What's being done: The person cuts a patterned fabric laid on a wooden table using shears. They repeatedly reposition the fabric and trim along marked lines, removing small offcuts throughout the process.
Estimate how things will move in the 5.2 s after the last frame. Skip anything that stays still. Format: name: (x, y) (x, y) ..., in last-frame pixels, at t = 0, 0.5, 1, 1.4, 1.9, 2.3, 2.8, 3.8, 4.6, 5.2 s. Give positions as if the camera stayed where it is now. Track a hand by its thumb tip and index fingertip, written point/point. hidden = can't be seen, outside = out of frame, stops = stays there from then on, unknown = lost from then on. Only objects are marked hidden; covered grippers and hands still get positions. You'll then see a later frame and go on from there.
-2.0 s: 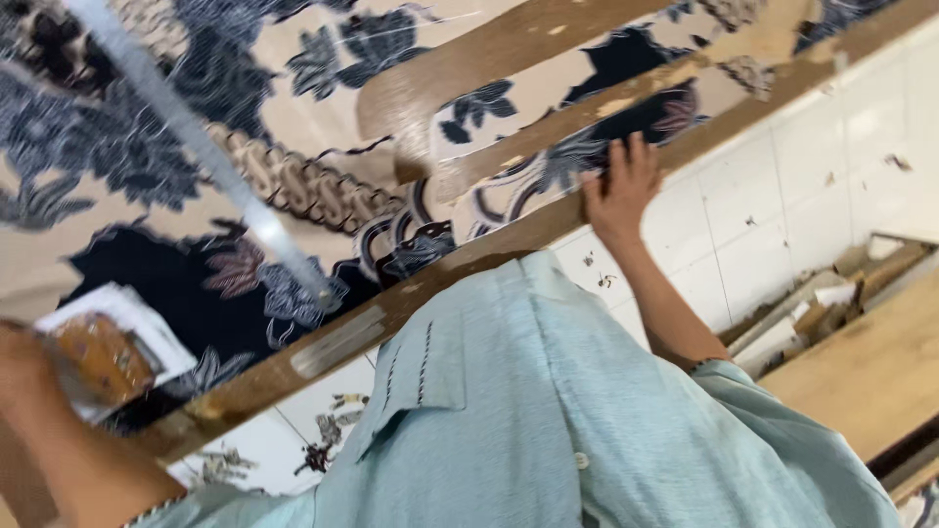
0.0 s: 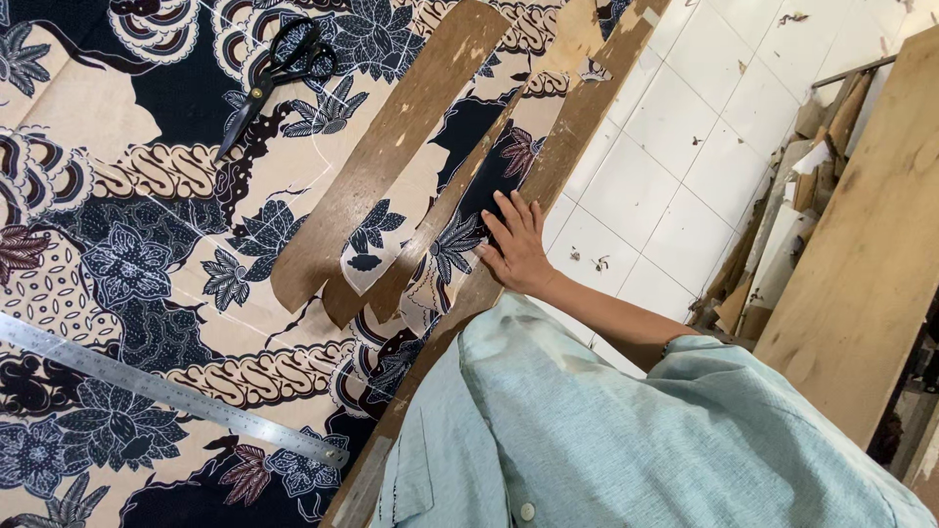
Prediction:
batik fabric strip with dark leaf motif: (430, 161) (430, 161) (430, 161) (430, 161) (430, 161) (430, 161) (430, 161) (446, 145) (431, 160) (439, 160)
small white tailor's chalk: hidden hidden (485, 257) (514, 190) (512, 193) (538, 167) (565, 139) (564, 150) (579, 183) (556, 199)
right hand: (480, 248)/(485, 214) (431, 323)/(418, 296) (498, 286)/(485, 278) (520, 194)/(522, 189) (517, 199)/(521, 194) (572, 137)/(568, 132) (567, 137)/(565, 137) (567, 147)/(560, 148) (580, 173)/(583, 174) (557, 199)/(559, 205)

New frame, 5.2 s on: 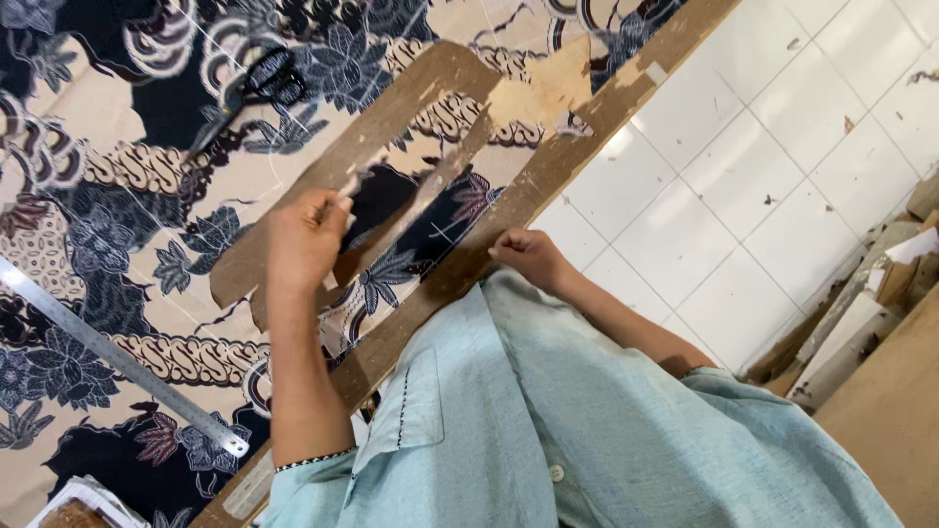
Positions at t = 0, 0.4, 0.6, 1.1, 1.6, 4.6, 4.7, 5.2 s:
batik fabric strip with dark leaf motif: (376, 194) (345, 204) (391, 210) (417, 220) (424, 261) hidden hidden (453, 209)
small white tailor's chalk: (493, 251) hidden hidden hidden hidden hidden outside outside
left hand: (344, 205)/(339, 203) (315, 216)/(310, 213) (362, 228)/(361, 219) (398, 246)/(401, 237) (415, 283)/(418, 275) (422, 169)/(419, 180) (426, 175)/(424, 186) (418, 194)/(412, 196)
right hand: (494, 251)/(497, 257) (502, 240)/(503, 242) (482, 239)/(481, 239) (465, 220)/(471, 203) (445, 290)/(440, 284) unknown

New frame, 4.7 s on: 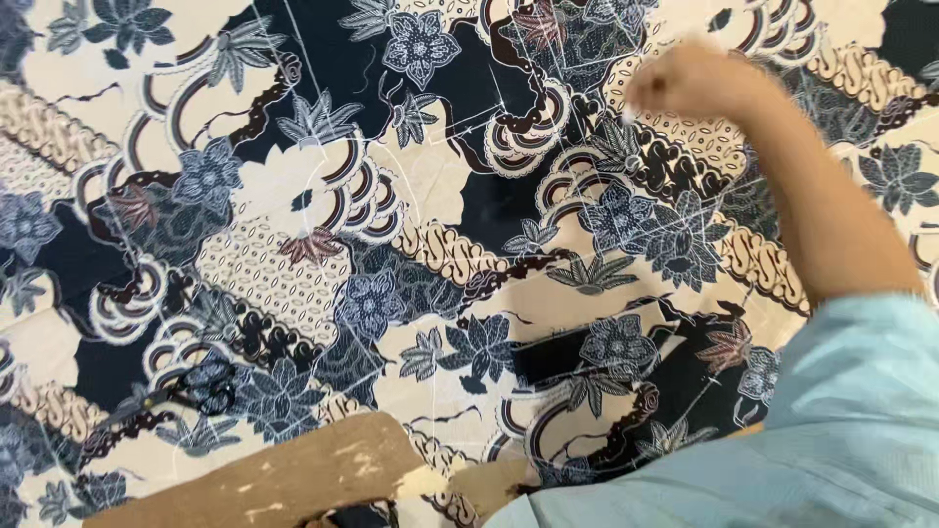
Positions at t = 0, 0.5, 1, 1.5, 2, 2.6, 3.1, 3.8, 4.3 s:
batik fabric strip with red leaf motif: outside outside outside outside (309, 519) outside outside outside outside
small white tailor's chalk: (629, 111) (597, 420) hidden hidden hidden hidden hidden hidden hidden
left hand: (328, 486)/(322, 492) outside outside outside outside/(287, 525) outside outside outside outside
right hand: (641, 104)/(633, 102) (605, 415)/(597, 412) outside outside (400, 524)/(393, 505) outside outside outside outside

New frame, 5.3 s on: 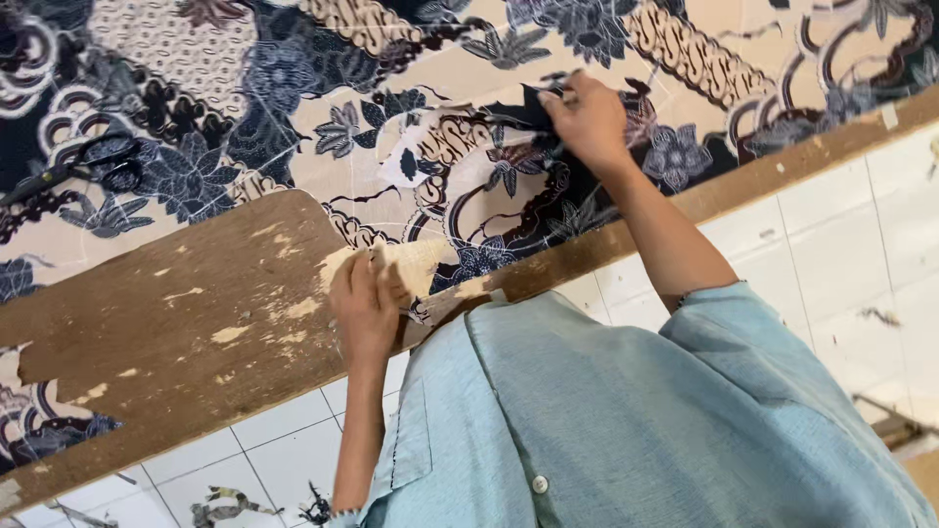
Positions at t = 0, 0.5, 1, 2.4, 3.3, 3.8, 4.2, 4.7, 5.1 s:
black tailor's shears: (70, 170) (70, 170) (70, 170) (70, 170) (70, 170) (70, 170) (70, 170) (68, 167) (91, 186)
batik fabric strip with dark leaf motif: (477, 132) (494, 113) (490, 114) (475, 138) stops
batik fabric strip with red leaf motif: (511, 135) (523, 117) (500, 121) (497, 139) (497, 139) (497, 139) (497, 139) hidden hidden
left hand: (386, 274)/(371, 254) (468, 139)/(465, 84) (473, 112)/(483, 99) (302, 363)/(291, 351) (195, 418)/(190, 409) (52, 410)/(47, 408) outside outside outside
right hand: (544, 99)/(567, 90) (548, 92)/(558, 61) (521, 115)/(514, 91) (394, 251)/(399, 241) (211, 385)/(209, 384) (167, 364)/(175, 364) (97, 248)/(100, 226) (97, 186)/(85, 166) (138, 231)/(128, 212)

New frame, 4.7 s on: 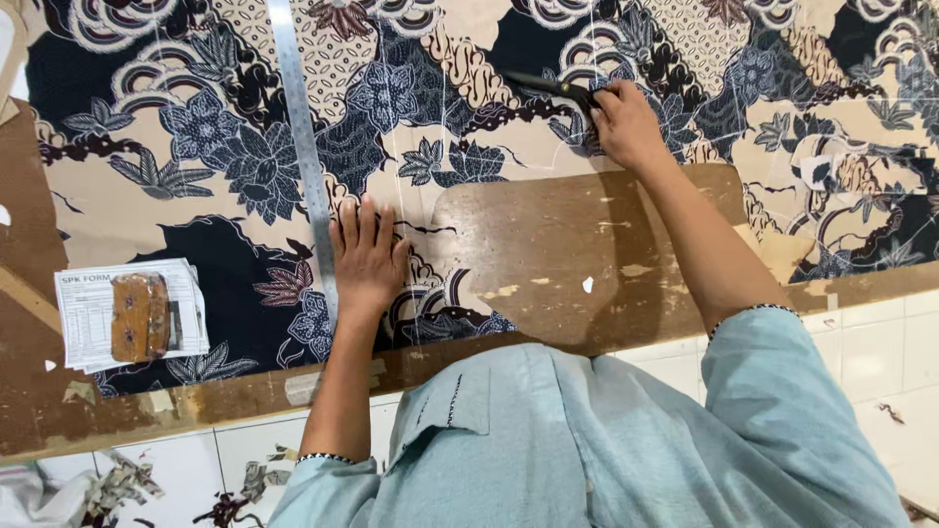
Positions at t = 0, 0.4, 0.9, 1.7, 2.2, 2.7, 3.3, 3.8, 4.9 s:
black tailor's shears: (572, 92) (576, 113) (564, 235) (478, 426) (456, 383) (453, 373) (448, 351) (444, 313) (444, 298)
left hand: (405, 239)/(386, 208) (406, 253)/(385, 220) (410, 349)/(405, 328) (396, 356)/(402, 347) (427, 358)/(425, 347) (423, 351)/(428, 342) stops
right hand: (596, 115)/(597, 96) (593, 164)/(598, 145) (571, 259)/(572, 268) (479, 455)/(480, 457) (449, 416)/(457, 417) (443, 400)/(456, 409) (437, 374)/(447, 384) (433, 343)/(443, 357) (436, 314)/(437, 330)

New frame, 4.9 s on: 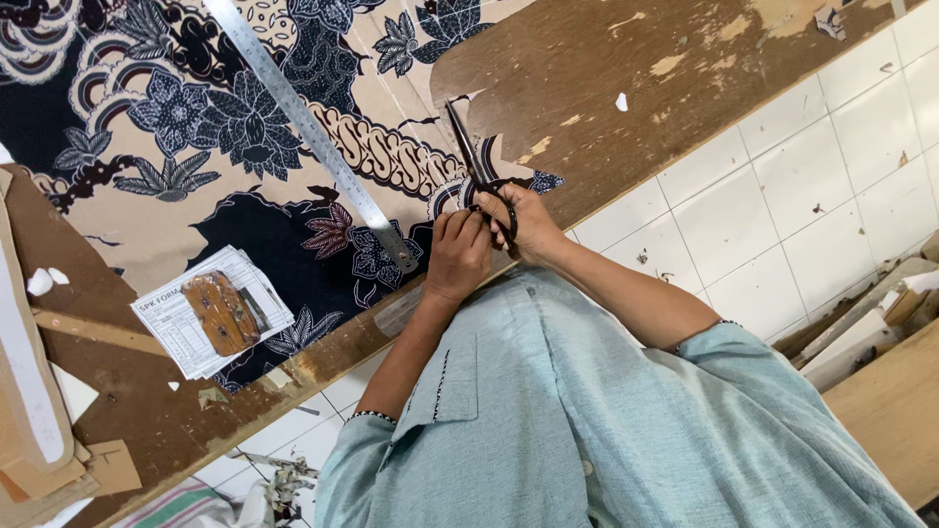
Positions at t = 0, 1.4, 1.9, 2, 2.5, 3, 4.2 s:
black tailor's shears: (481, 179) (773, 262) (898, 243) (926, 223) outside outside outside
left hand: (487, 234)/(486, 224) (639, 121)/(635, 99) (732, 73)/(732, 46) (783, 51)/(790, 24) outside outside outside
right hand: (482, 194)/(489, 211) (763, 269)/(757, 282) (897, 254)/(871, 264) (927, 235)/(897, 244) outside outside outside

